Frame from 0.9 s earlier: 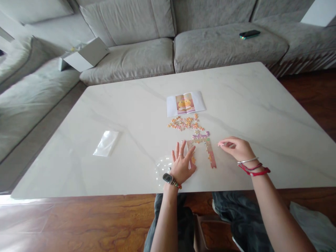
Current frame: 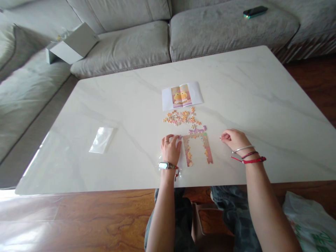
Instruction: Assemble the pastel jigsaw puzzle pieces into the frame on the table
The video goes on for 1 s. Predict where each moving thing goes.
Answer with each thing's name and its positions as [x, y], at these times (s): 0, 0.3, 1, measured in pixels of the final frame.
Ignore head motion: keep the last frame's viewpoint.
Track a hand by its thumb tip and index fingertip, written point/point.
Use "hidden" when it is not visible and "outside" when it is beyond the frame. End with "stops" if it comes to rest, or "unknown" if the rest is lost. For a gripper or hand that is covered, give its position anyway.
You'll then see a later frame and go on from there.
small pastel puzzle piece: [221, 138] [220, 139] [204, 128]
right hand: [223, 140]/[222, 139] [222, 139]/[221, 140] [206, 130]/[202, 129]

